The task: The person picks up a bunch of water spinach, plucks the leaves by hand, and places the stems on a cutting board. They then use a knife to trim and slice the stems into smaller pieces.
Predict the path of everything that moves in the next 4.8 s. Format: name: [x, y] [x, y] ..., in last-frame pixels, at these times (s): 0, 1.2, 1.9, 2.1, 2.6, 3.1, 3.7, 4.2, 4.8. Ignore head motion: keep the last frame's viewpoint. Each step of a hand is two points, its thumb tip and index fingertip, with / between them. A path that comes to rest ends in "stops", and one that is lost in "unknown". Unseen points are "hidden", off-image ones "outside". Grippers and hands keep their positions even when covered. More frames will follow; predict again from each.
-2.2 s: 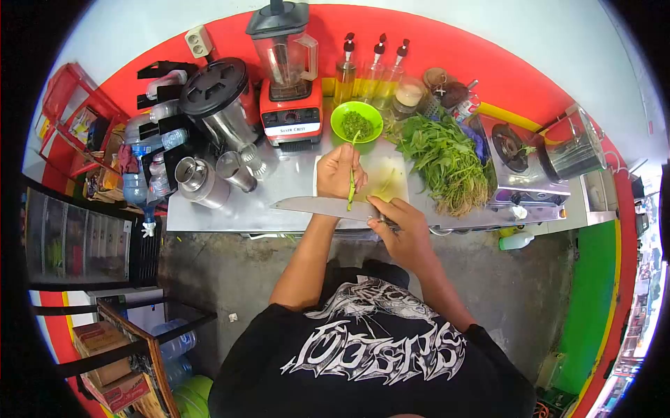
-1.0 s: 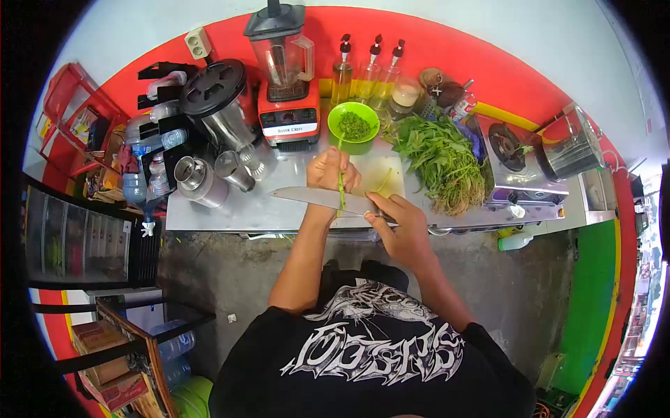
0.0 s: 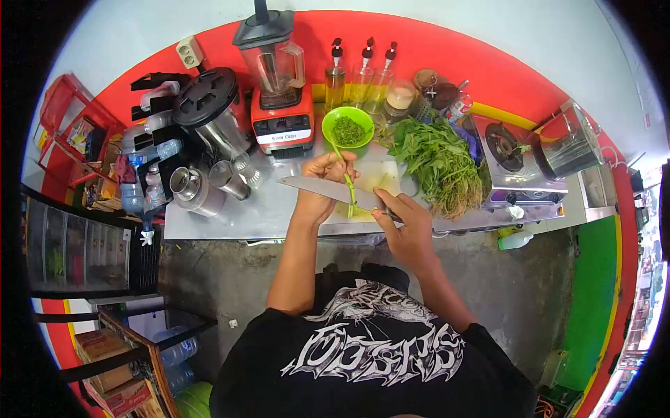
large kitchen knife: [343, 193] [345, 195] [355, 194] [355, 194] [353, 183] [352, 189] [352, 192] [350, 192] [364, 169]
long water spinach stem: [348, 178] [358, 188] [367, 187] [366, 186] [369, 181] [366, 184] [367, 190] [370, 194] [379, 181]
left hand: [342, 160]/[352, 158] [358, 175]/[359, 179] [358, 172]/[362, 174] [358, 173]/[366, 176] [365, 171]/[369, 175] [355, 167]/[361, 172] [363, 184]/[367, 183] [360, 181]/[368, 186] [365, 180]/[375, 177]
right hand: [374, 213]/[379, 191] [373, 216]/[379, 193] [383, 214]/[385, 192] [383, 213]/[385, 191] [381, 206]/[385, 184] [378, 209]/[380, 187] [378, 212]/[382, 189] [379, 213]/[378, 184] [389, 201]/[386, 175]

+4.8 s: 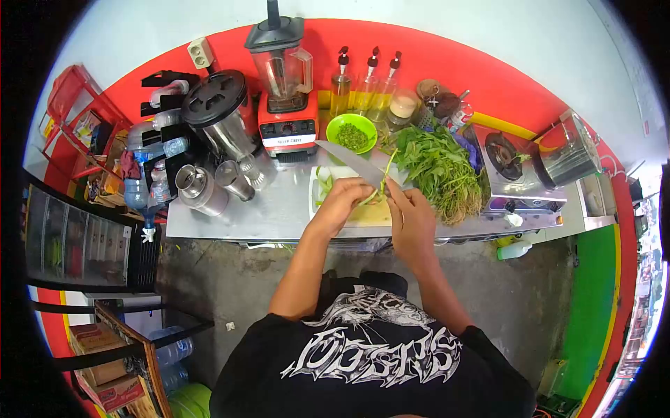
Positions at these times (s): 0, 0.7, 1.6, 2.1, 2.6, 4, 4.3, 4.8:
large kitchen knife: [367, 171] [368, 179] [389, 192] [415, 201] [462, 222] [357, 167] [360, 185] [358, 197]
long water spinach stem: [381, 184] [378, 183] [338, 198] [335, 200] [331, 202] hidden hidden hidden
short water spinach stem: hidden hidden hidden [379, 193] [386, 188] [333, 167] [341, 163] [342, 160]
left hand: [369, 182]/[377, 180] [374, 190]/[374, 196] [338, 196]/[335, 198] [341, 188]/[329, 182] [384, 197]/[379, 191] [336, 176]/[342, 168] [342, 169]/[349, 167] [348, 165]/[349, 169]
right hand: [390, 203]/[389, 178] [386, 202]/[397, 176] [402, 211]/[411, 198] [423, 223]/[429, 211] [458, 250]/[457, 249] [378, 203]/[370, 196] [389, 206]/[381, 202] [386, 223]/[381, 201]

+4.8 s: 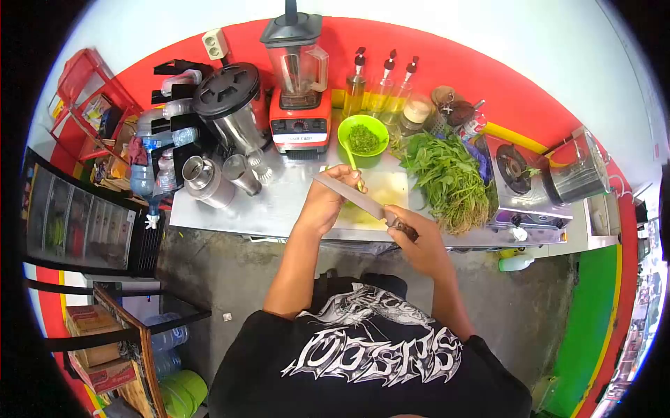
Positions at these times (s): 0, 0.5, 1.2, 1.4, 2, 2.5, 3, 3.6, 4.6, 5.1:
short water spinach stem: [353, 164] [344, 167] [346, 171] [344, 171] [346, 173] [354, 179] [365, 184] [376, 192] [383, 200] [387, 207]
left hand: [358, 170]/[359, 173] [352, 170]/[353, 173] [355, 175]/[355, 176] [354, 176]/[355, 173] [342, 162]/[359, 170] [349, 167]/[357, 178] [360, 171]/[368, 175] [368, 177]/[375, 181] [366, 167]/[375, 174] [372, 175]/[381, 184]

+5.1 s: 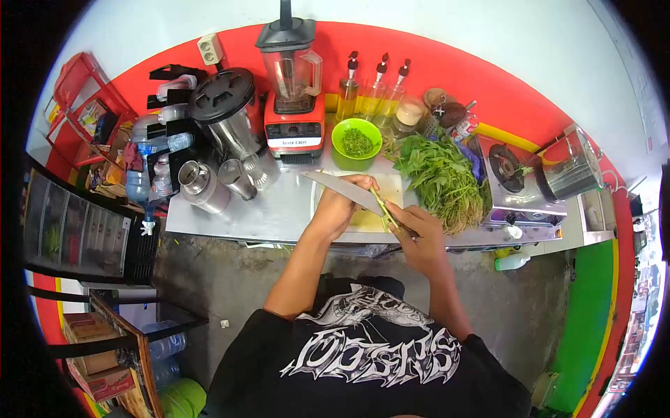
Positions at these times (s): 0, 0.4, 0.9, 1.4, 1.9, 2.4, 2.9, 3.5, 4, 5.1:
large kitchen knife: [361, 196] [363, 197] [363, 195] [373, 181] [419, 170] [407, 202] [404, 207] [391, 212] [384, 209] [381, 209]
short water spinach stem: [382, 207] [382, 207] [379, 207] [384, 192] [377, 194] [329, 200] [344, 193] [374, 209] [379, 213] [379, 212]
left hand: [367, 176]/[375, 185] [369, 176]/[370, 178] [371, 182]/[376, 181] [386, 201]/[388, 205] [375, 202]/[375, 208] [330, 202]/[325, 204] [341, 196]/[339, 194] [367, 207]/[370, 200] [376, 209]/[380, 204] [374, 211]/[378, 206]
right hand: [393, 224]/[388, 202] [393, 226]/[389, 202] [390, 223]/[387, 199] [395, 215]/[396, 187] [429, 202]/[432, 187] [417, 224]/[419, 211] [410, 231]/[412, 215] [394, 224]/[397, 229] [386, 225]/[391, 228] [384, 225]/[387, 225]

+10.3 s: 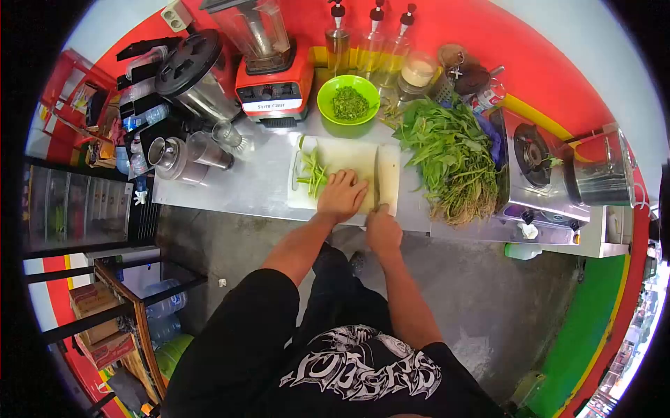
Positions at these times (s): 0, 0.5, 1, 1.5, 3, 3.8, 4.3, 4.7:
large kitchen knife: [377, 186] [369, 185] [370, 186] [367, 182] [365, 185] stops
left hand: [363, 189]/[363, 183] [358, 192]/[359, 182] [358, 191]/[358, 183] [357, 190]/[358, 182] [348, 195]/[349, 184] stops

